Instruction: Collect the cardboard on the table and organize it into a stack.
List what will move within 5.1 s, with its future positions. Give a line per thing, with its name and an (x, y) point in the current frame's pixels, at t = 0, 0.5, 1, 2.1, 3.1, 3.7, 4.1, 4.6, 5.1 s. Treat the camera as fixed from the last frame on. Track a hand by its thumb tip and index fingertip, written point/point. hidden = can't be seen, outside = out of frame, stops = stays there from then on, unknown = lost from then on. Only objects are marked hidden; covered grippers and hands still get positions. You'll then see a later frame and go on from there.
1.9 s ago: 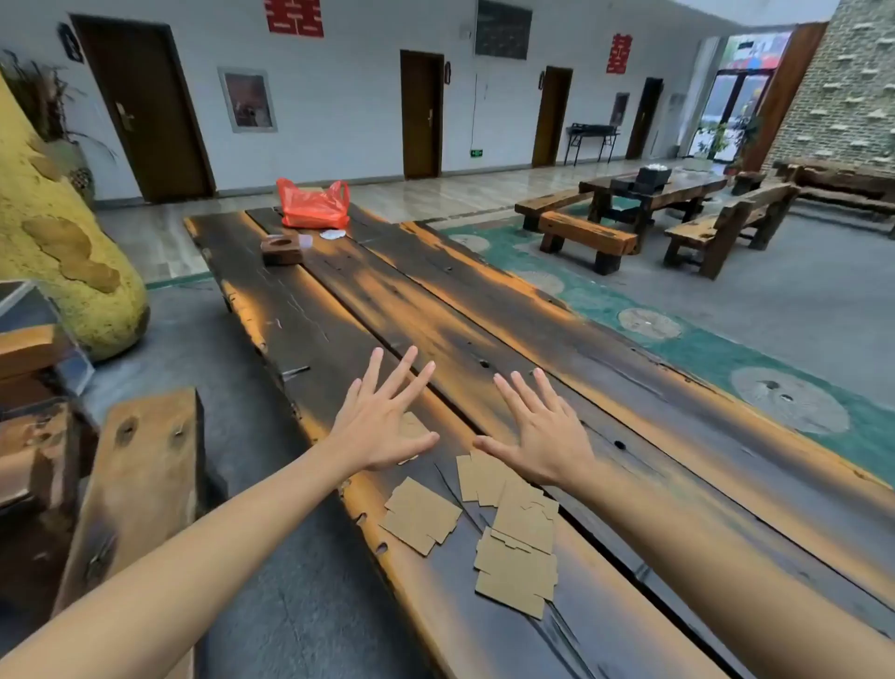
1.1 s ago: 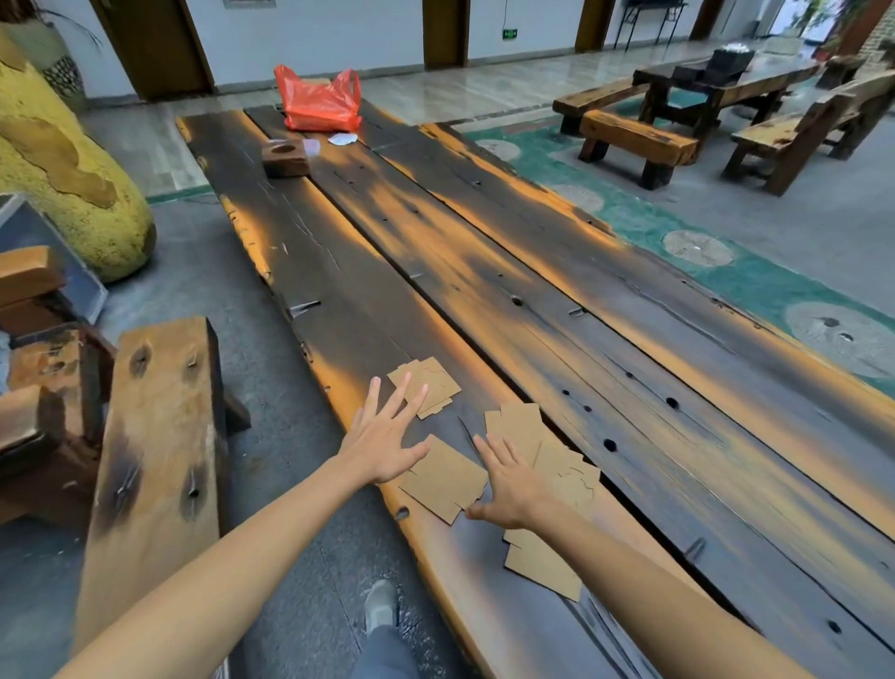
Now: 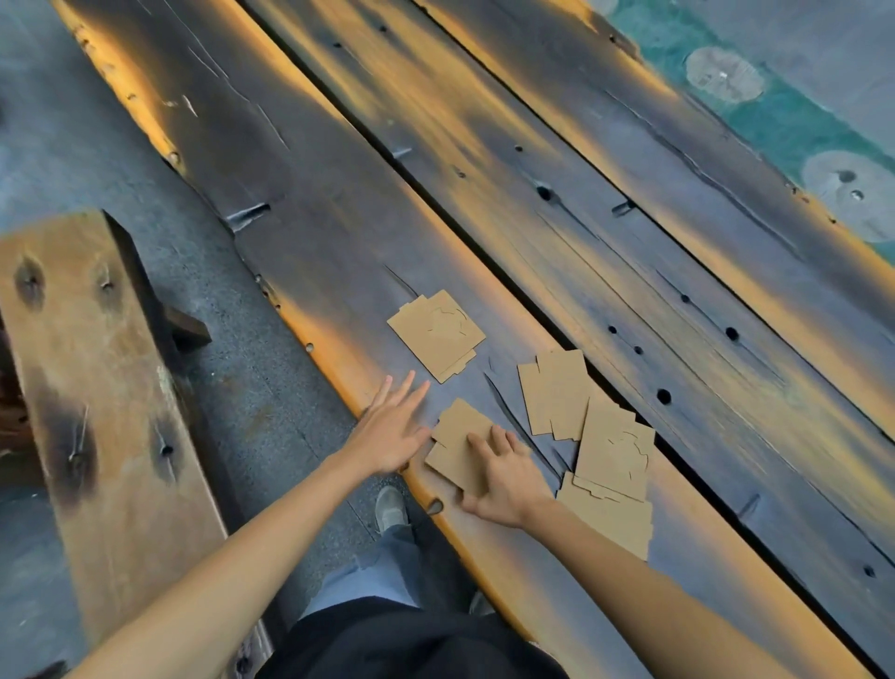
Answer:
brown cardboard piece: (464, 445) (478, 400) (426, 368) (357, 352) (420, 393) (470, 423) (489, 431) (492, 427) hidden
brown cardboard piece: (436, 335) (436, 335) (436, 335) (462, 338) (432, 372) (481, 403) (499, 411) (503, 409) (507, 423)
brown cardboard piece: (615, 449) (615, 449) (615, 449) (615, 449) (615, 449) (615, 449) (614, 451) (616, 449) (568, 438)
left hand: (427, 427)/(426, 380) (412, 393)/(412, 371) (393, 373)/(393, 361) (330, 356)/(331, 345) (403, 383)/(409, 365) (453, 414)/(460, 397) (477, 421)/(483, 405) (482, 419)/(492, 404) (500, 430)/(507, 412)
right hand: (462, 498)/(475, 439) (500, 402)/(514, 421) (449, 357)/(443, 362) (480, 337)/(486, 323) (452, 383)/(474, 357) (534, 425)/(552, 418) (599, 458)/(664, 464) (632, 460)/(652, 457) (602, 448)/(609, 427)

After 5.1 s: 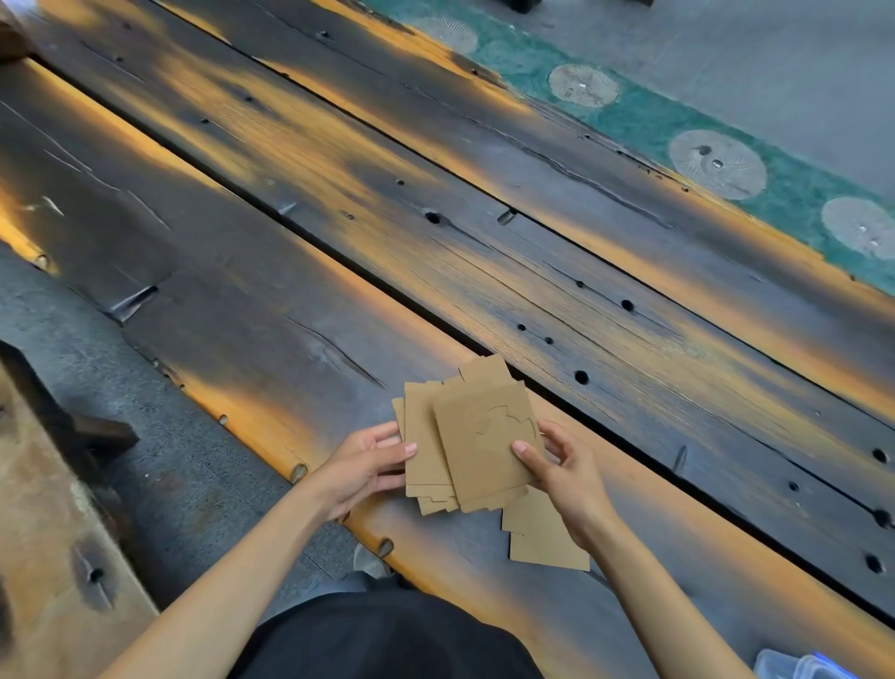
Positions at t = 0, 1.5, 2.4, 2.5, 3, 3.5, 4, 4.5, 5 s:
brown cardboard piece: (488, 441) (402, 430) hidden hidden hidden hidden hidden hidden hidden
brown cardboard piece: (482, 375) (482, 398) (414, 393) (418, 392) (425, 396) (439, 411) (456, 442) (449, 446) hidden
brown cardboard piece: (545, 531) (545, 531) (545, 531) (545, 531) (545, 531) (545, 531) (545, 520) (552, 527) (455, 446)
left hand: (419, 451)/(427, 432) (376, 439)/(381, 416) (400, 423)/(397, 398) (406, 419)/(404, 393) (406, 433)/(421, 413) (417, 442)/(419, 416) (426, 458)/(433, 434) (421, 464)/(425, 438) (426, 469)/(429, 442)
right hand: (518, 442)/(520, 420) (477, 425)/(525, 405) (434, 436)/(435, 433) (413, 441)/(407, 418) (410, 437)/(408, 410) (423, 452)/(427, 421) (534, 540)/(558, 467) (580, 514)/(572, 495) (466, 491)/(454, 457)

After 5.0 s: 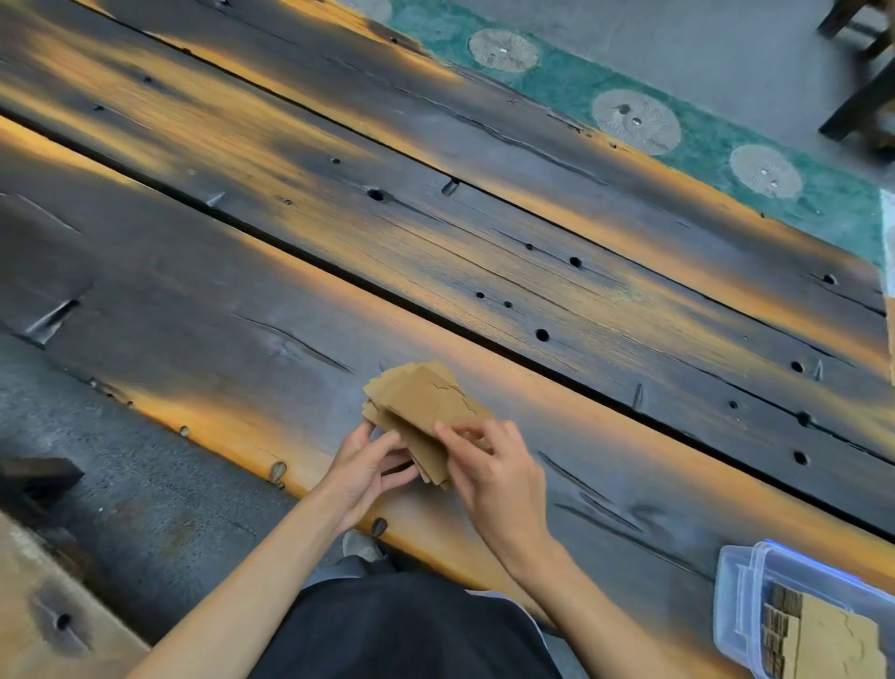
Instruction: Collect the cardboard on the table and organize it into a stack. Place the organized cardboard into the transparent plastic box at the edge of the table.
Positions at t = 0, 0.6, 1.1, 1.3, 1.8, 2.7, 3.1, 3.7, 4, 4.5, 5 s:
brown cardboard piece: (436, 414) (409, 415) (424, 421) (451, 429) (550, 486) (824, 633) (879, 654) (848, 652) (851, 652) outside outside
left hand: (411, 441)/(409, 417) (386, 450)/(390, 422) (408, 451)/(405, 428) (429, 457)/(426, 432) (498, 464)/(495, 449) (775, 615)/(757, 590) (830, 636)/(823, 620) (801, 637)/(785, 619) (803, 637)/(784, 620) (861, 603)/(838, 532) (753, 582)/(712, 502)
right hand: (454, 455)/(438, 424) (415, 470)/(401, 444) (452, 463)/(467, 432) (489, 469)/(492, 461) (584, 526)/(581, 513) (862, 666)/(856, 641) outside outside outside outside (800, 593)/(790, 509)

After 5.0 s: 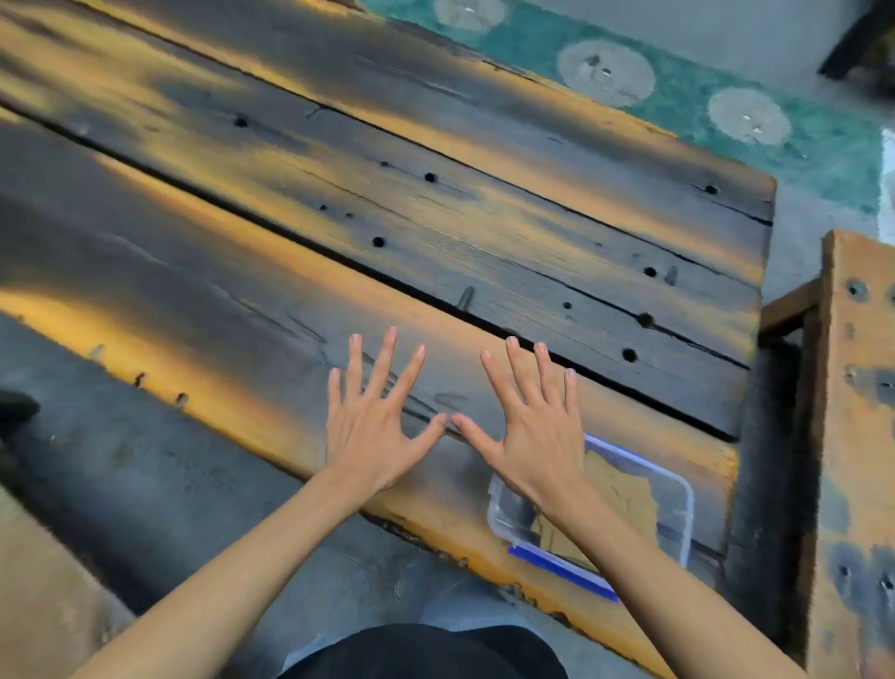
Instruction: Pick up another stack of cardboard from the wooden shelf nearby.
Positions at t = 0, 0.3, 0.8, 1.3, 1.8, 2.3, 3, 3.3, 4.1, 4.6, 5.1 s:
left hand: (444, 414)/(418, 345) (314, 457)/(267, 391) outside unknown
right hand: (459, 411)/(490, 349) (325, 447)/(345, 365) outside unknown

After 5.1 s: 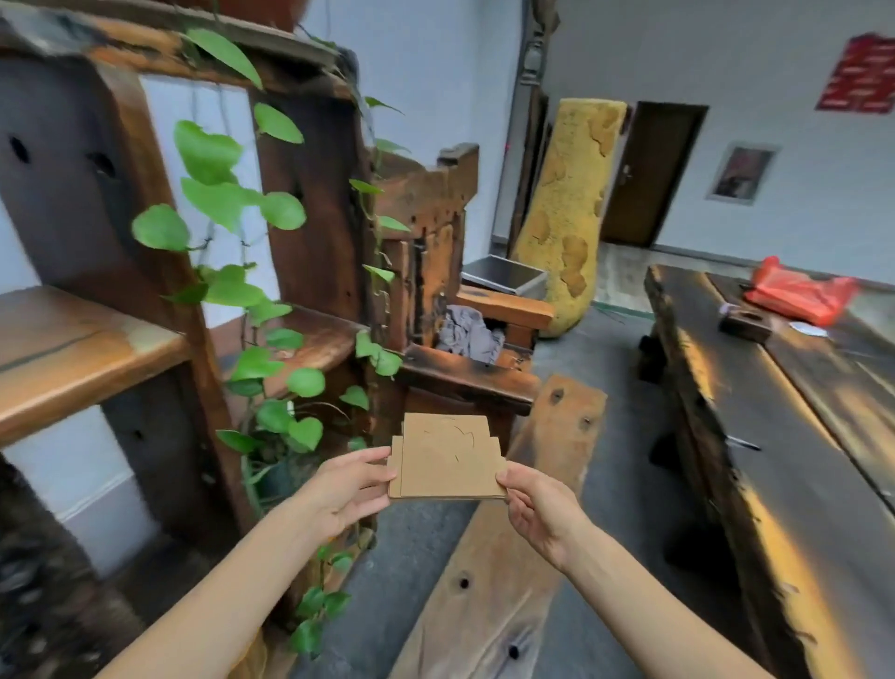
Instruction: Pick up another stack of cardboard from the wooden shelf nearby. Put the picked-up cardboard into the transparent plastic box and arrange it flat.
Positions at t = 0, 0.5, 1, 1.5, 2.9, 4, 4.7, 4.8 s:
neat stack of brown cardboard: (447, 456) (641, 551) outside outside hidden hidden hidden hidden
left hand: (393, 481)/(394, 457) (582, 547)/(581, 528) outside outside unknown
right hand: (499, 480)/(491, 471) (711, 606)/(699, 584) outside outside unknown

